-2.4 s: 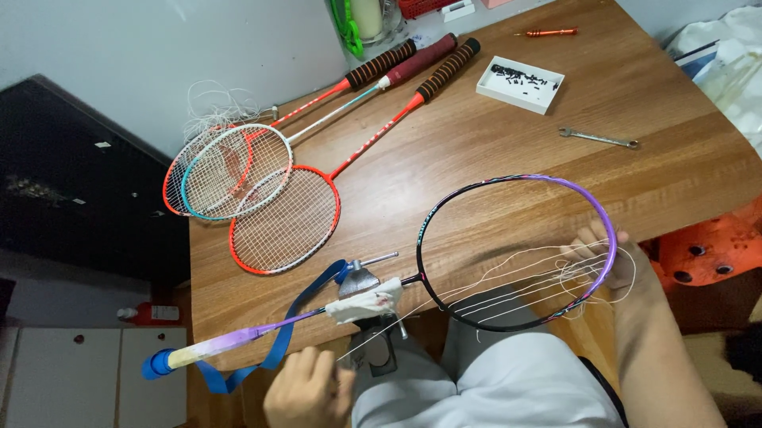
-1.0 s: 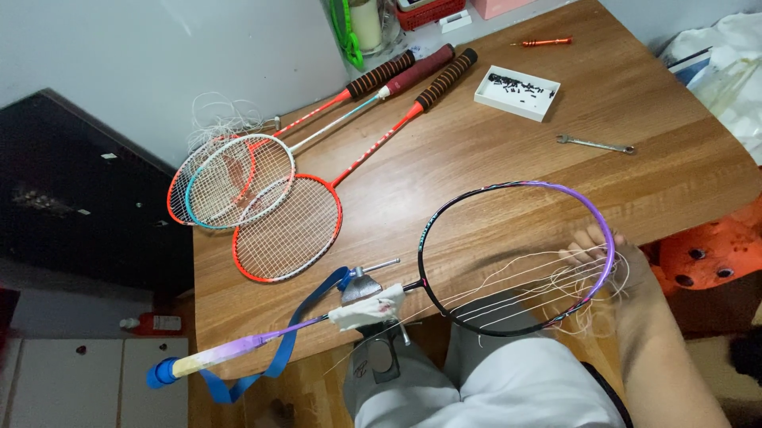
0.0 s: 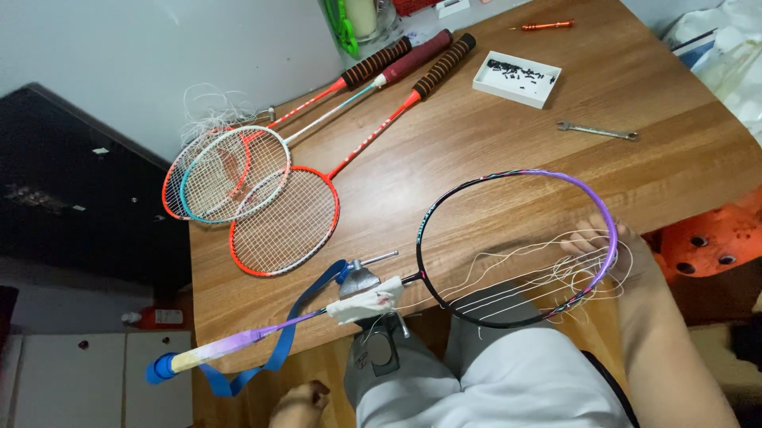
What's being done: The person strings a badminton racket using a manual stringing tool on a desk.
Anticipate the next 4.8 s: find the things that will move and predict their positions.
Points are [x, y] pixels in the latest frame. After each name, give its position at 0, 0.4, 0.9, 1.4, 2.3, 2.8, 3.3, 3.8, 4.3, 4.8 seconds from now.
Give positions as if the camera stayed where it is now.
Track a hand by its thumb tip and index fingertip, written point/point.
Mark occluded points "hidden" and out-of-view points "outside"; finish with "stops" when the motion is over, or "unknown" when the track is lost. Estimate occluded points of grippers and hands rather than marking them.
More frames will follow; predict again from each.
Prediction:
left hand: [332, 426]/[329, 420] [396, 322]/[383, 297] [398, 317]/[390, 317] [312, 352]/[306, 354] unknown

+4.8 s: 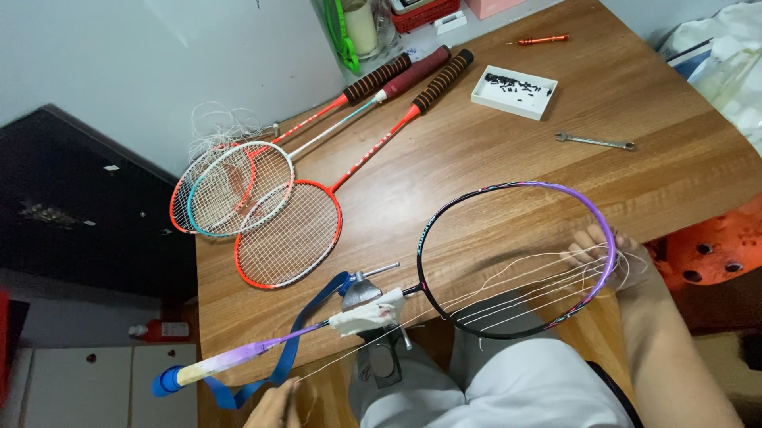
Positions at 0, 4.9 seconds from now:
right hand: [623, 237]/[612, 249] [701, 303]/[706, 306]

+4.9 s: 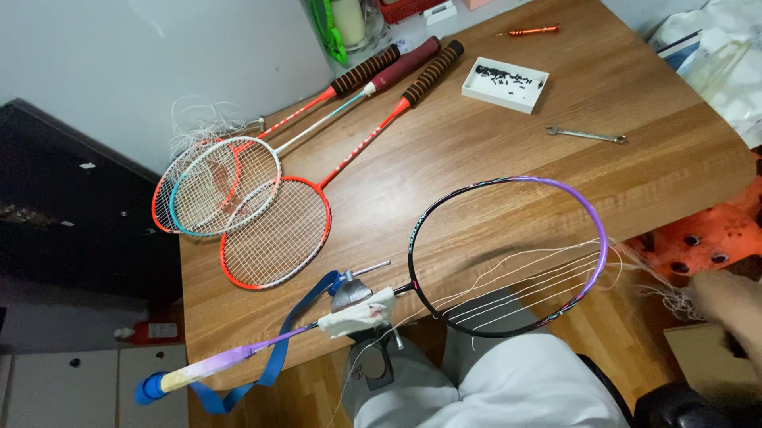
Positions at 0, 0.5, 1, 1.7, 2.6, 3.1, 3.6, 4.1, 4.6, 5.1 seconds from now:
white racket string: [554, 271] [556, 270] [555, 266] [555, 266] [559, 266] [562, 264] [560, 262] [562, 267] [568, 265] [570, 265]
right hand: [689, 291]/[694, 293] [658, 299]/[667, 302] [622, 222]/[609, 206] [626, 260]/[617, 258] [649, 232]/[631, 232] [666, 242]/[655, 247] [663, 334]/[675, 335] [690, 333]/[691, 341] [641, 221]/[625, 188] [670, 255]/[656, 253]

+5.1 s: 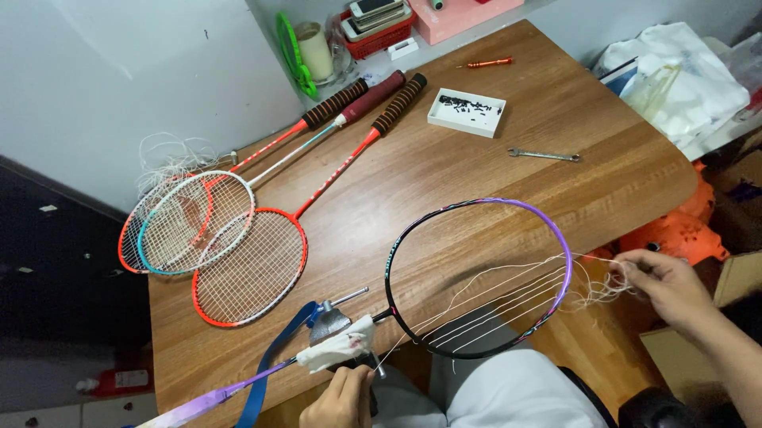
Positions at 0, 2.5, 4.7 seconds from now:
left hand: [371, 376]/[366, 366] outside unknown
right hand: [620, 266]/[608, 265] [626, 234]/[620, 245] [572, 237]/[553, 252]

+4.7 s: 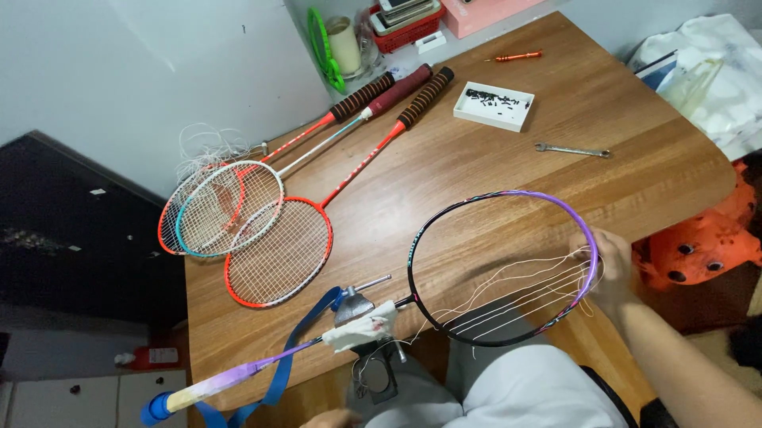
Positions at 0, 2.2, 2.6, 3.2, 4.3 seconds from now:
right hand: [596, 234]/[574, 249] [598, 237]/[595, 255] [597, 238]/[595, 255] [595, 237]/[574, 260] [585, 230]/[578, 256]

